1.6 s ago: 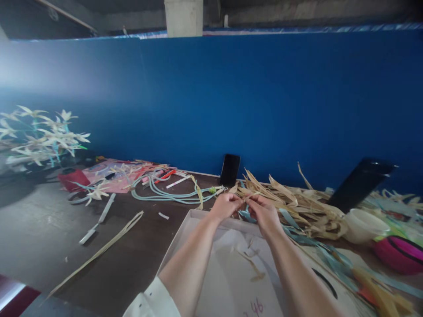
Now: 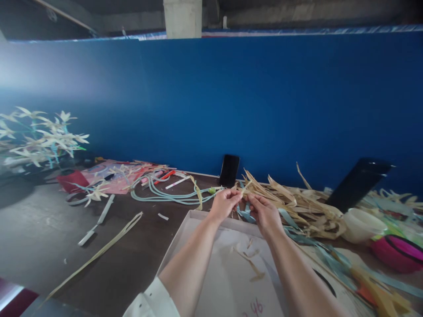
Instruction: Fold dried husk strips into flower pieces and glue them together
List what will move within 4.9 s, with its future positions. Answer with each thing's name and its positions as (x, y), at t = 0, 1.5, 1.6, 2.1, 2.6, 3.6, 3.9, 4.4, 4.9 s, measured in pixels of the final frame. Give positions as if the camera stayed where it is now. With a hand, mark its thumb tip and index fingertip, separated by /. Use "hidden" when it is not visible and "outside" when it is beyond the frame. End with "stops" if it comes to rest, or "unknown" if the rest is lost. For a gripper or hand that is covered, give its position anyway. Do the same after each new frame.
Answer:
thin dried husk strip: (244, 192) (248, 202) (248, 202) (250, 203) (245, 200) (246, 198) (245, 198) (248, 195) (245, 198)
left hand: (244, 195)/(243, 196) (248, 203)/(245, 208) (249, 204)/(246, 207) (248, 206)/(246, 208) (245, 202)/(242, 206) (245, 203)/(245, 203) stops

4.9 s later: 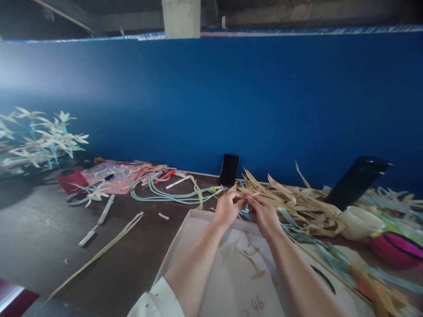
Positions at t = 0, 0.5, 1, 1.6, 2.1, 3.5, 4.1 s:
right hand: (248, 196)/(244, 195) (247, 197)/(243, 196) (246, 198)/(244, 196) (250, 196)/(247, 197) (253, 194)/(249, 195) (253, 193)/(253, 198) (251, 195)/(247, 193)

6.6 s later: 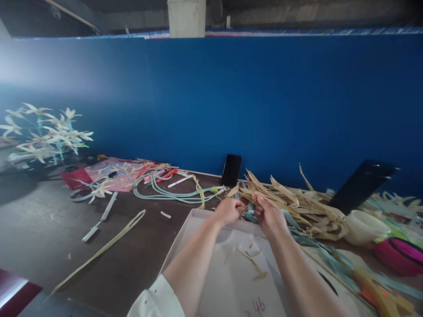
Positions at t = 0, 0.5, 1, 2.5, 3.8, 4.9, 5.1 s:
left hand: (247, 209)/(246, 214) (248, 208)/(249, 213) (245, 204)/(245, 211) (246, 212)/(248, 214) (251, 217)/(246, 216) (248, 208)/(245, 208) (248, 207)/(245, 208)
right hand: (257, 196)/(256, 194) (258, 194)/(264, 204) (248, 199)/(245, 200) (252, 195)/(253, 203) (256, 194)/(257, 201) (255, 195)/(253, 196) (256, 195)/(256, 197)

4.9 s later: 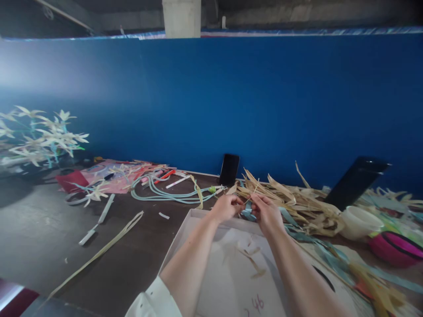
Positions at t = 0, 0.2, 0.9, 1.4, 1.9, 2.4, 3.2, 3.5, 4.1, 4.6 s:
thin dried husk strip: (250, 198) (248, 200) (245, 199) (242, 196) (242, 195) (238, 194) (243, 199) stops
left hand: (245, 207)/(242, 207) (245, 206)/(242, 207) (241, 200)/(241, 203) (240, 197)/(241, 199) (241, 193)/(243, 198) (239, 193)/(238, 191) (241, 200)/(243, 200) (241, 200)/(244, 202) (242, 201)/(247, 201) (242, 200)/(244, 204)
right hand: (252, 194)/(250, 195) (253, 194)/(253, 195) (250, 199)/(249, 199) (245, 202)/(243, 199) (245, 199)/(243, 195) (244, 199)/(245, 201) (245, 201)/(243, 203) (246, 202)/(244, 205) (246, 198)/(249, 204) (246, 197)/(245, 199)

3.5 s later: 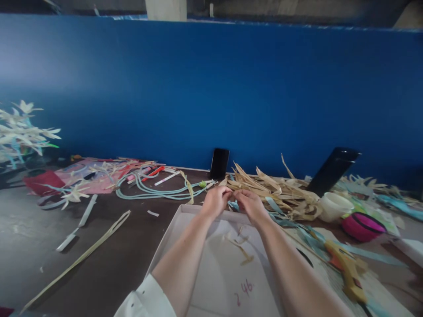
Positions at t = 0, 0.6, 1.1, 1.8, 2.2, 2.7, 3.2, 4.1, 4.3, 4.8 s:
right hand: (235, 194)/(233, 197) (235, 190)/(238, 196) (235, 189)/(235, 192) (233, 191)/(233, 194) (233, 192)/(234, 193) (234, 191)/(236, 187) (236, 189)/(235, 186) (235, 190)/(237, 187) (234, 190)/(235, 189) (234, 191)/(237, 192)

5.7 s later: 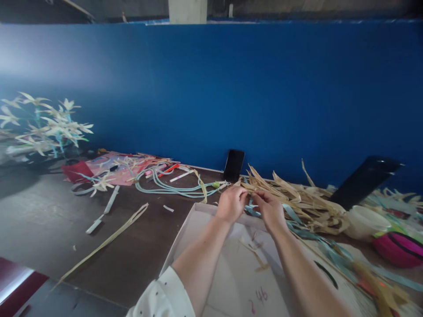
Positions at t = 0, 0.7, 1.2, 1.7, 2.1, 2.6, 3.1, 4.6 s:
right hand: (252, 193)/(252, 194) (256, 191)/(257, 193) (252, 193)/(251, 196) (253, 193)/(255, 196) (252, 191)/(248, 190) (263, 188)/(259, 188) (253, 192)/(250, 194) (256, 191)/(255, 193)

